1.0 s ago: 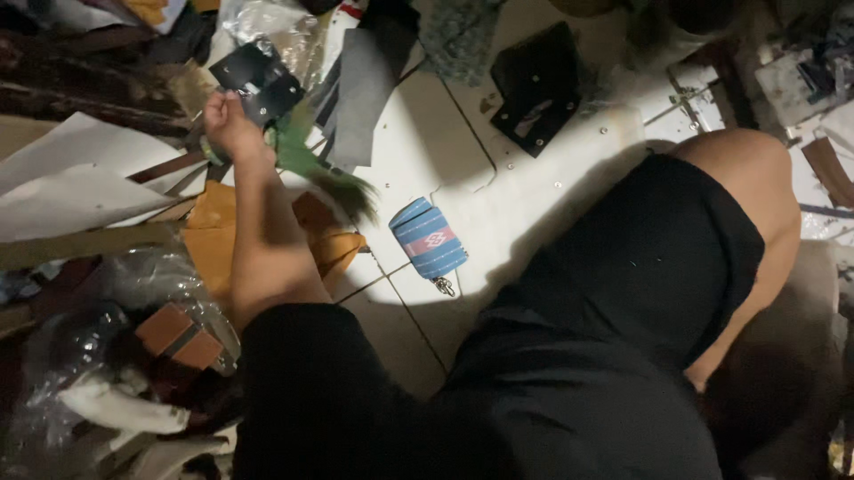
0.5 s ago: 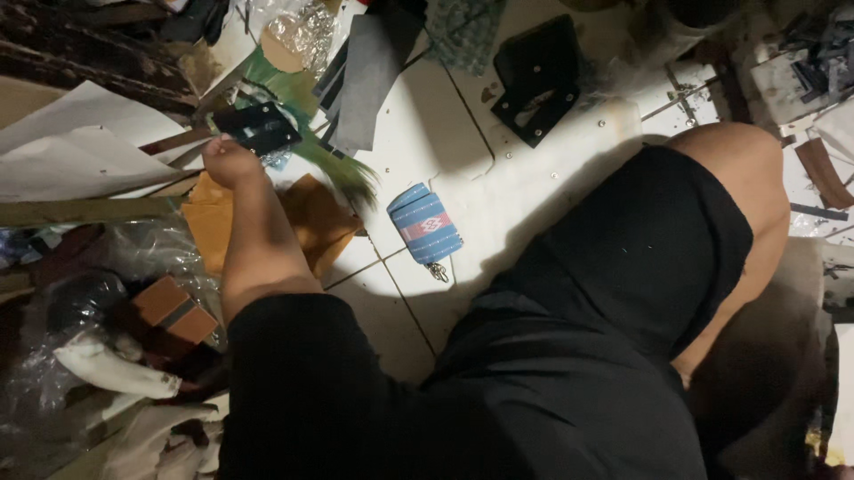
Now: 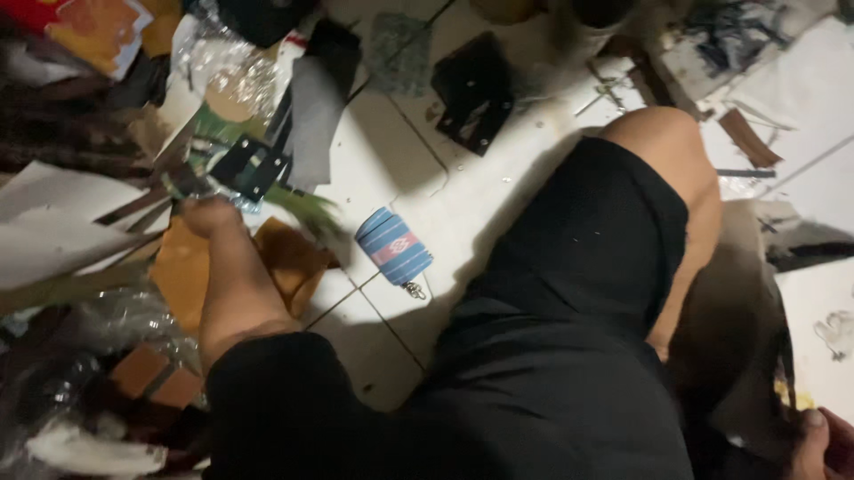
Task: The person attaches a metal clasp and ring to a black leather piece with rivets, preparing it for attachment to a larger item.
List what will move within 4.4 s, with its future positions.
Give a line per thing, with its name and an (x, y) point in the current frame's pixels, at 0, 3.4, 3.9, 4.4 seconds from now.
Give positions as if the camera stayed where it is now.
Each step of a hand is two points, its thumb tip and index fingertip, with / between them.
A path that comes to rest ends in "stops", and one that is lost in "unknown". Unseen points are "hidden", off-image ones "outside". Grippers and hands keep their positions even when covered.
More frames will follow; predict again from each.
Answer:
black leather piece with snaps: (248, 167) outside stops
small crumpled clear plastic bag: (536, 73) (536, 73) (529, 64) (607, 89)
left hand: (181, 199)/(189, 204) (466, 63)/(422, 39) (541, 66)/(530, 68) (608, 84)/(597, 89)

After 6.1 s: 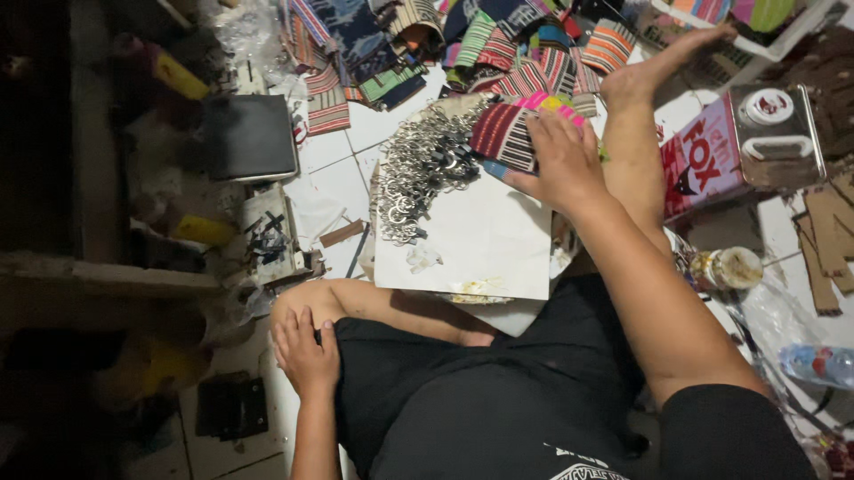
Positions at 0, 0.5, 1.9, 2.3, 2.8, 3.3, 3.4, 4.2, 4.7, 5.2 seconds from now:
black leather piece with red striped fabric backing: (514, 136) (585, 68) (454, 375) (442, 384) (440, 391) (453, 387) (453, 386) (427, 371) (417, 371) (429, 376)
left hand: (328, 331)/(309, 316) (328, 334)/(309, 318) (398, 364)/(409, 353) (396, 367)/(408, 357) (409, 369)/(420, 361) (416, 368)/(428, 355) (417, 368)/(428, 357) (397, 348)/(394, 339) (372, 350)/(366, 348) (381, 353)/(377, 351)
right hand: (512, 183)/(530, 126) (632, 89)/(658, 65) (439, 354)/(425, 331) (435, 361)/(421, 336) (436, 368)/(422, 342) (446, 350)/(431, 322) (442, 351)/(430, 323) (438, 286)/(432, 275) (406, 214)/(409, 183) (409, 207)/(419, 204)

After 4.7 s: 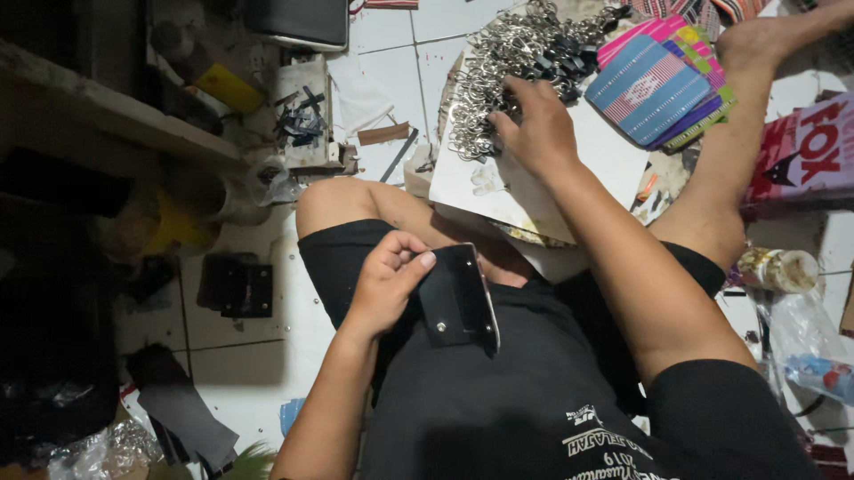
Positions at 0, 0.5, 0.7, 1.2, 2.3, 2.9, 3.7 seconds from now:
black leather piece with red striped fabric backing: (456, 296) (466, 305) (468, 305) (472, 309) (477, 305) (517, 327) (509, 316)
metal clasp with ring and black tab: hidden (497, 114) (503, 116) (494, 114) (572, 185) (530, 231) (574, 178)
left hand: (431, 264)/(424, 261) (442, 270)/(436, 267) (445, 270)/(439, 266) (451, 280)/(440, 263) (452, 275)/(446, 262) (497, 293)/(491, 285) (482, 274)/(477, 261)
right hand: (494, 122)/(508, 85) (497, 115)/(513, 114) (501, 116)/(517, 110) (495, 125)/(503, 107) (581, 189)/(587, 189) (536, 249)/(542, 245) (582, 198)/(592, 153)

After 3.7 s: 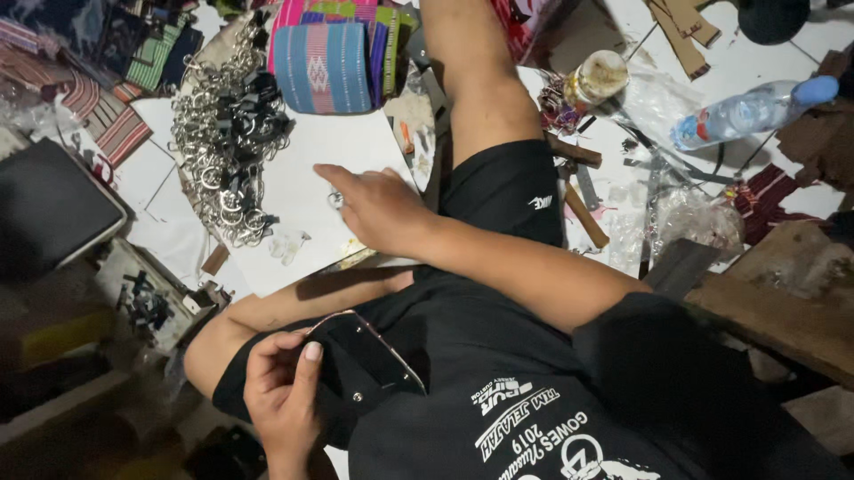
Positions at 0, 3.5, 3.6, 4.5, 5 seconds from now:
black leather piece with red striped fabric backing: (360, 367) (327, 385) stops
metal clasp with ring and black tab: (336, 199) (371, 184) stops
clear plastic jar: hidden (193, 397) (212, 386) (249, 352) (226, 361)
clear plastic bag with small supplies: hidden (145, 460) (164, 450) (181, 439) hidden
left hand: (311, 356)/(297, 349) (195, 432)/outside (202, 443)/(120, 466) (242, 409)/(156, 412) (226, 408)/(127, 438)
right hand: (346, 216)/(317, 178) (324, 220)/(311, 216) (273, 326)/(256, 330) (175, 408)/(157, 408) unknown

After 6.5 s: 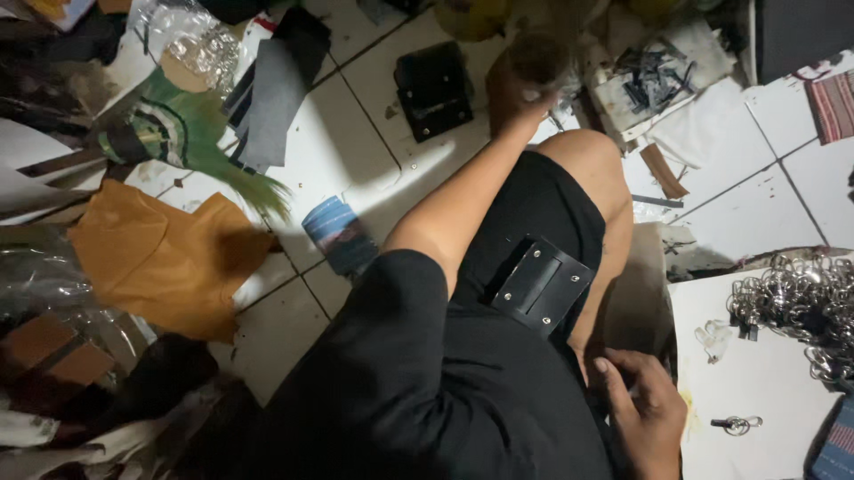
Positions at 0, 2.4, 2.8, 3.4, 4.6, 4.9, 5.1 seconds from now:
clear plastic jar: (536, 67) hidden hidden hidden (519, 56) stops
right hand: (606, 373)/(607, 367) outside outside outside unknown

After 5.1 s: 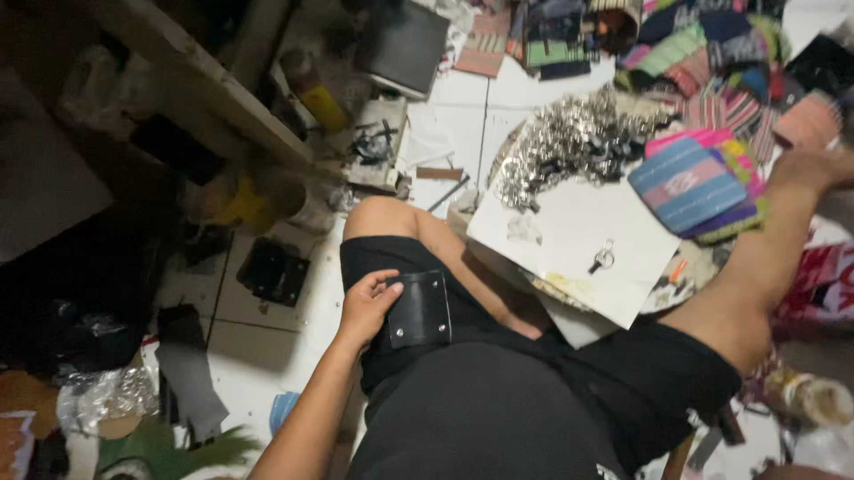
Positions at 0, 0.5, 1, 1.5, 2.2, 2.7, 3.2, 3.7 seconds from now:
black leather piece with red striped fabric backing: (418, 309) (431, 301) (504, 343) (510, 352) (523, 359) (523, 365) stops
thin wooden stick: hidden hidden (529, 285) (542, 305) (594, 296) (578, 289) (552, 284) (566, 307)
left hand: (398, 291)/(395, 275) (416, 284)/(413, 270) (491, 304)/(503, 293) (498, 312)/(510, 304) (507, 321)/(517, 313) stops

